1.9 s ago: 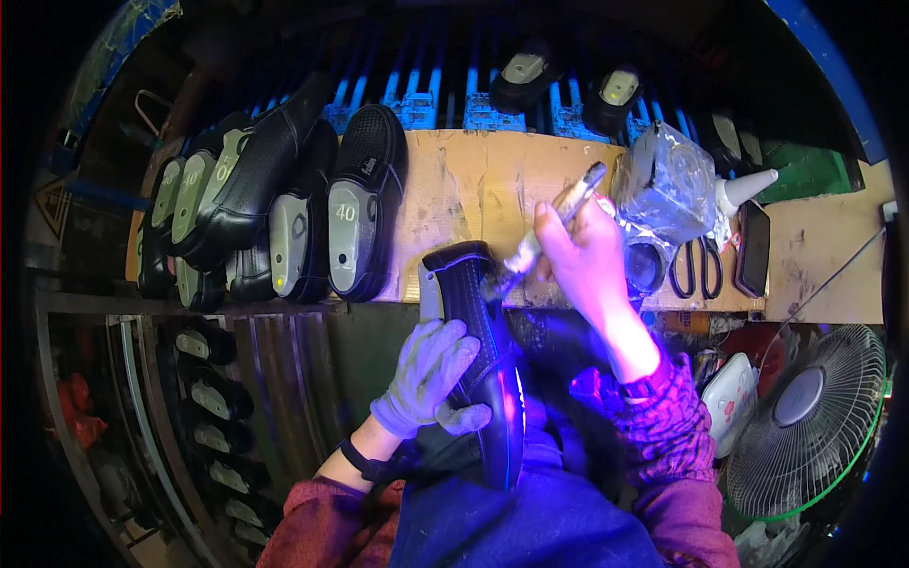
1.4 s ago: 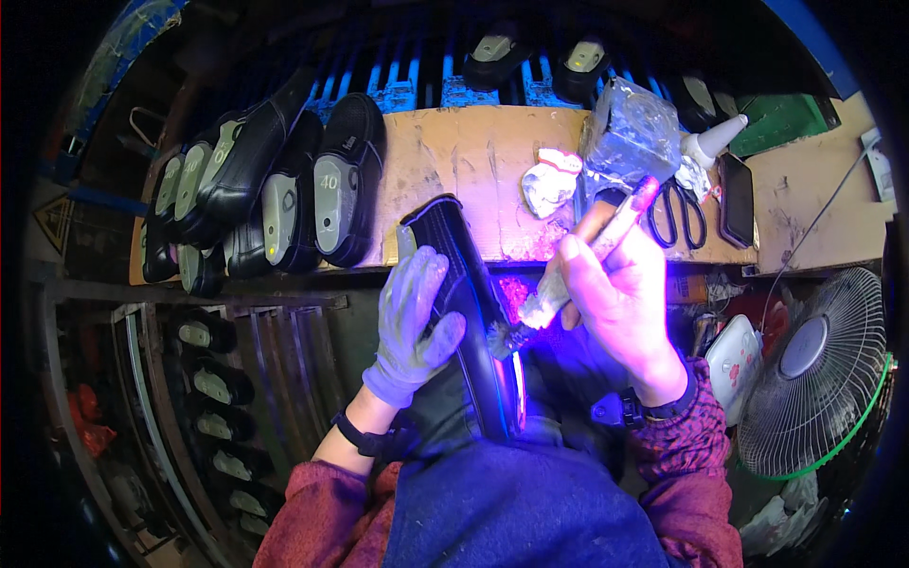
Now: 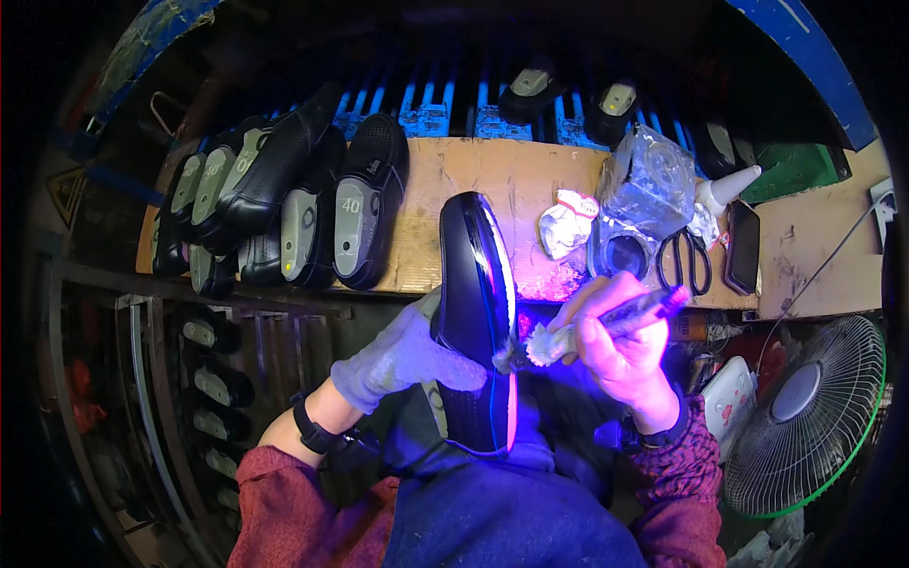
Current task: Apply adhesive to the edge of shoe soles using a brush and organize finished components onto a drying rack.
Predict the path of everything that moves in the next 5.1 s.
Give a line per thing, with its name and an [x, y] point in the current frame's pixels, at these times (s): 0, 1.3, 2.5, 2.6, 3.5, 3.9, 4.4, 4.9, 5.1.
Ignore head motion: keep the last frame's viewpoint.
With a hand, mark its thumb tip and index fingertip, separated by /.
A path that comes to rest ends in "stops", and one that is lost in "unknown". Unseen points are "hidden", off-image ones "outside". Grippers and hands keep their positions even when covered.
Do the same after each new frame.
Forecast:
wooden-handled glue brush: [589, 328] [556, 257] [577, 379] [595, 361] [611, 218] [607, 189] [594, 276] [636, 220] [689, 235]
black leather shoe on last: [476, 321] [484, 289] [453, 291] [448, 286] [470, 291] [470, 284] [463, 273] [459, 259] [453, 142]
left hand: [483, 381]/[499, 303] [465, 306]/[493, 297] [489, 315]/[466, 260] [484, 317]/[465, 271] [463, 332]/[447, 301] [456, 322]/[447, 287] [451, 314]/[443, 280] [444, 298]/[445, 263] [472, 138]/[475, 157]
right hand: [571, 319]/[580, 316] [557, 237]/[562, 251] [535, 402]/[543, 376] [555, 396]/[553, 365] [613, 186]/[615, 200] [608, 162]/[610, 177] [595, 249]/[600, 261] [656, 190]/[650, 200] [726, 212]/[710, 224]

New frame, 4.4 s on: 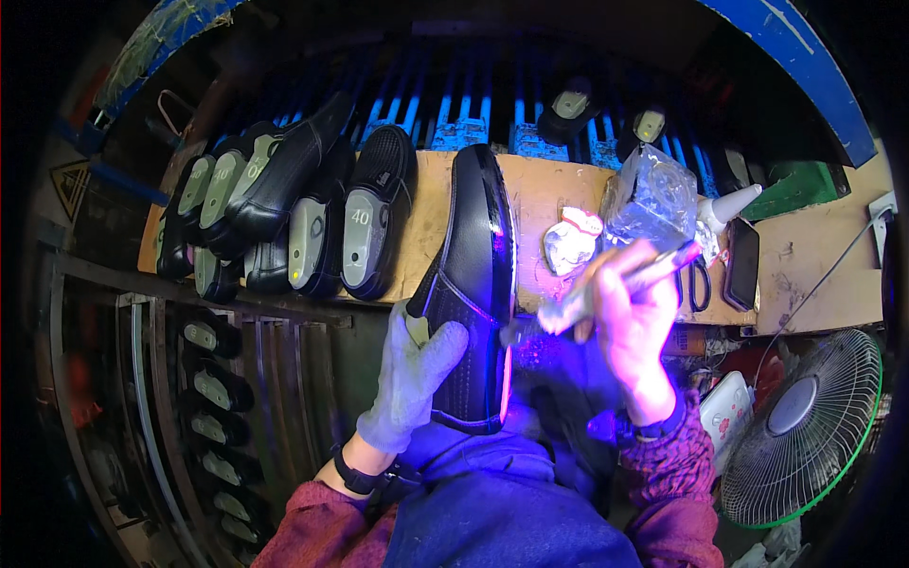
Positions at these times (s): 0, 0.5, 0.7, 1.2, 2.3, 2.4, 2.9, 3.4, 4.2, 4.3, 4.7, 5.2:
wooden-handled glue brush: [599, 294] [640, 241] [690, 255] [692, 271] [677, 310] [640, 305] [514, 233] [523, 273] [608, 468] [610, 484] [647, 282] [586, 376]
black leather shoe on last: [472, 288] [469, 275] [468, 165] [480, 90] [482, 112] stops
black leather shoe on last: [376, 212] [376, 212] [376, 212] [376, 212] [459, 337] [455, 356] [453, 362] [453, 362] [458, 355] [456, 351] [466, 364] [462, 349]
left hand: [458, 328]/[450, 294] [452, 312]/[453, 277] [483, 156]/[485, 174] [501, 102]/[456, 91] [450, 334]/[453, 322] [449, 363]/[451, 352] [450, 400]/[444, 350] [450, 398]/[450, 366] [453, 347]/[445, 304] [457, 346]/[440, 284] [464, 458]/[461, 326] [454, 423]/[470, 328]
right hand: [601, 269]/[605, 280] [660, 213]/[654, 222] [726, 233]/[710, 244] [702, 260]/[701, 265] [695, 301]/[679, 300] [664, 291]/[649, 295] [503, 218]/[511, 233] [511, 253]/[516, 270] [564, 492]/[586, 442] [563, 518]/[599, 459] [704, 244]/[672, 258] [566, 385]/[577, 360]

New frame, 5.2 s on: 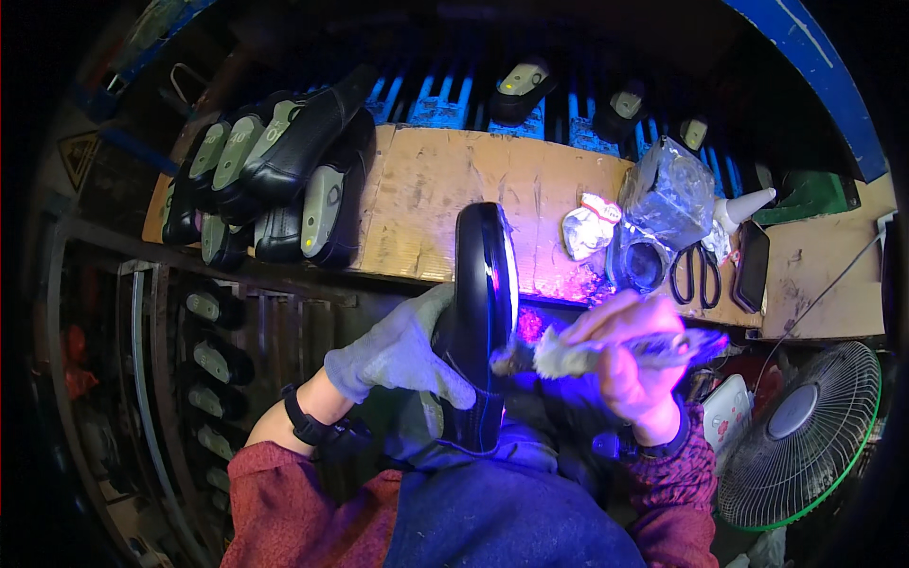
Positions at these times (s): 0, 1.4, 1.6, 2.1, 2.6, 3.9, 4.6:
wooden-handled glue brush: [611, 354] [603, 300] [565, 209] [568, 283] [477, 396] [696, 244] [673, 274]
black leather shoe on last: [477, 327] [488, 292] [488, 293] [489, 295] [466, 235] [460, 60] [486, 88]
black leather shoe on last: [303, 139] [303, 139] [303, 139] [303, 139] [303, 139] [303, 139] [451, 165]
left hand: [465, 403]/[486, 307] [482, 304]/[480, 287] [481, 303]/[483, 288] [478, 288]/[506, 287] [445, 333]/[445, 289] [500, 70]/[467, 74] [449, 210]/[473, 131]
right hand: [591, 362]/[602, 338] [609, 284]/[608, 297] [556, 190]/[567, 212] [541, 275]/[559, 290] [628, 371]/[632, 305] [716, 246]/[711, 234] [667, 269]/[669, 261]

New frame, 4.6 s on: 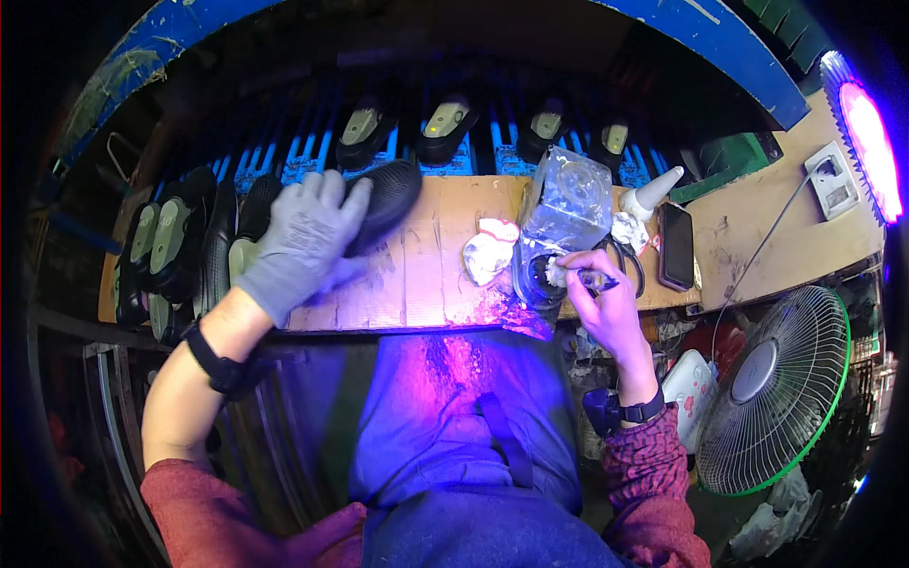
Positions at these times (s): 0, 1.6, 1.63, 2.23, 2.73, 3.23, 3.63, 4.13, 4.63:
wooden-handled glue brush: [579, 277] [439, 232] [439, 232] [479, 345] [535, 470] [551, 258] [511, 305] [497, 227] [596, 263]
black leather shoe on last: [348, 220] [400, 380] [400, 381] [401, 381] [402, 373] [417, 370] [412, 369] [414, 348] [397, 352]
left hand: [353, 262]/[360, 185] [398, 410]/[391, 377] [397, 409]/[391, 375] [397, 389]/[394, 383] [385, 357]/[379, 331] [430, 460]/[408, 340] [423, 435]/[416, 346] [423, 398]/[431, 328] [348, 326]/[378, 311]
right hand: [572, 274]/[572, 266] [435, 216]/[440, 230] [434, 212]/[438, 227] [469, 323]/[468, 340] [490, 477]/[511, 467] [572, 218]/[563, 242] [506, 291]/[510, 290] [505, 204]/[510, 220] [579, 248]/[586, 257]

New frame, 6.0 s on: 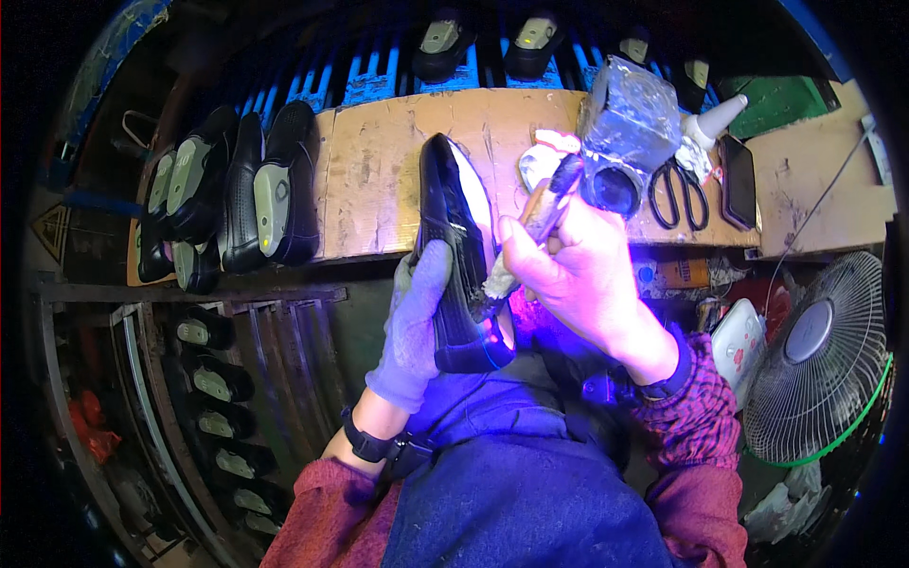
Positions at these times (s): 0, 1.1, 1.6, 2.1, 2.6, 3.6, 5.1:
wooden-handled glue brush: [528, 234] [522, 138] [674, 171] [657, 193] [653, 186] [512, 187] [659, 412]
black leather shoe on last: [463, 253] [394, 238] [357, 41] [375, 39] stops
black leather shoe on last: [287, 185] [287, 185] [291, 180] [295, 175] [326, 189] [450, 316] [440, 281]
left hand: [434, 250]/[474, 237] [415, 252]/[389, 201] [400, 34]/[363, 28] [334, 154]/[276, 129] [356, 197]/[318, 126] [461, 363]/[442, 302] [456, 288]/[385, 195]
right hand: [504, 230]/[527, 230] [503, 160]/[488, 131] [685, 166]/[680, 159] [648, 190]/[653, 184] [647, 185]/[650, 174] [498, 167]/[510, 182] [605, 456]/[656, 395]

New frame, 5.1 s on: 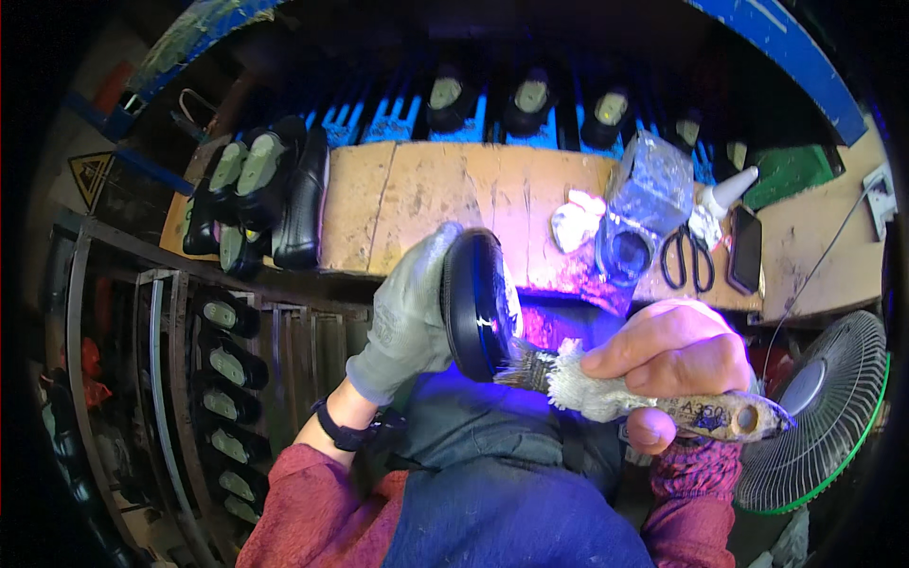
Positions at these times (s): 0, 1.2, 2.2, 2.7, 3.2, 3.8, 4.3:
wooden-handled glue brush: [639, 398] [582, 265] [540, 181] [546, 200] [532, 286] [570, 244] [666, 211]
black leather shoe on last: [477, 302] [481, 273] [482, 247] [490, 261] [501, 285] [455, 272] [440, 240]
left hand: [487, 313]/[446, 225] [484, 317]/[500, 292] [469, 285]/[494, 285] [468, 284]/[500, 287] [458, 278]/[501, 273] [450, 279]/[442, 246] [448, 267]/[437, 233]
right hand: [597, 432]/[637, 383] [569, 246]/[576, 247] [528, 164]/[541, 183] [532, 188]/[547, 204] [496, 303]/[531, 306] [533, 279]/[525, 255] [654, 199]/[670, 202]

